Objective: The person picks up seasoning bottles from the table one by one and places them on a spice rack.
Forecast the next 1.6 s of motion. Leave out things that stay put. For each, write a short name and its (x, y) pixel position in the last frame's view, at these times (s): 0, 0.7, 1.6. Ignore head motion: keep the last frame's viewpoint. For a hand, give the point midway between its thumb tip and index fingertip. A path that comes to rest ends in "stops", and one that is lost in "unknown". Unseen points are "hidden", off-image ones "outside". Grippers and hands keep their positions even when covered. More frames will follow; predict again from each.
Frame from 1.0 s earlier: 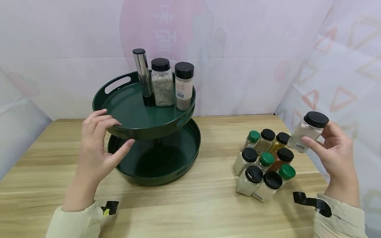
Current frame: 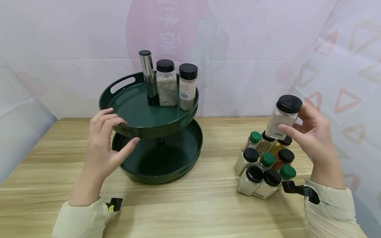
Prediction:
square black-lidded jar of grayish powder: (283, 118) (272, 101) hidden
right hand: (277, 115) (263, 100) unknown

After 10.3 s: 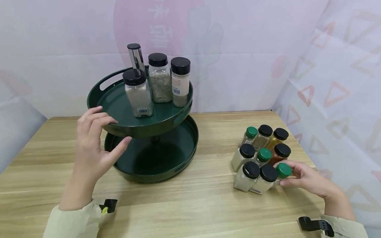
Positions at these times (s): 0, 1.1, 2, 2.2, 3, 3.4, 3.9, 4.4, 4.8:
small green-lidded spice bottle: (280, 174) (283, 167) (285, 158) (286, 154) (281, 146) (273, 142) (262, 136) (246, 132) (241, 130)
right hand: (271, 176) (275, 169) (277, 158) (278, 155) (273, 146) (266, 142) (254, 137) (239, 133) (233, 133)

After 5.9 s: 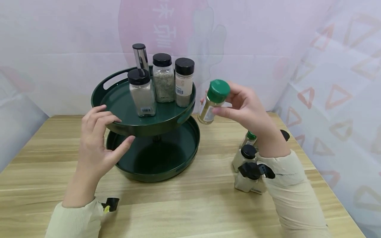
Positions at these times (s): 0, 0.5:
small green-lidded spice bottle: (213, 102) (194, 84)
right hand: (204, 103) (188, 83)

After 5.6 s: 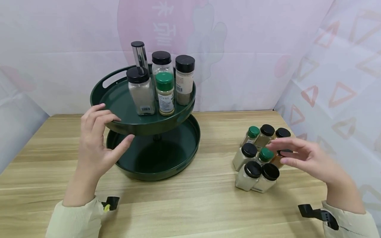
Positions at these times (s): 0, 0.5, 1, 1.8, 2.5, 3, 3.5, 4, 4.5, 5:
square black-lidded jar of cream powder: (266, 178) (266, 178) (266, 178) (266, 178) (265, 178) (265, 178) (268, 176) (273, 169) (278, 162) (279, 153)
right hand: (271, 151) (273, 163) (264, 172) (257, 176) (255, 176) (255, 175) (258, 174) (263, 166) (268, 155) (268, 148)

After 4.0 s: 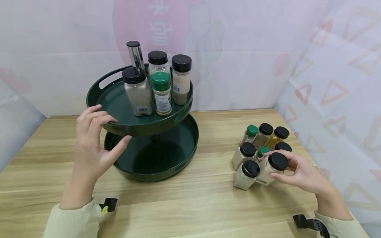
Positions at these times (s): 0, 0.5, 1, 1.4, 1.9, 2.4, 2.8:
square black-lidded jar of cream powder: (272, 169) (277, 161) (277, 153) (267, 141) (244, 119) (213, 98) (181, 87)
right hand: (262, 165) (267, 155) (267, 147) (256, 135) (233, 115) (202, 92) (171, 80)

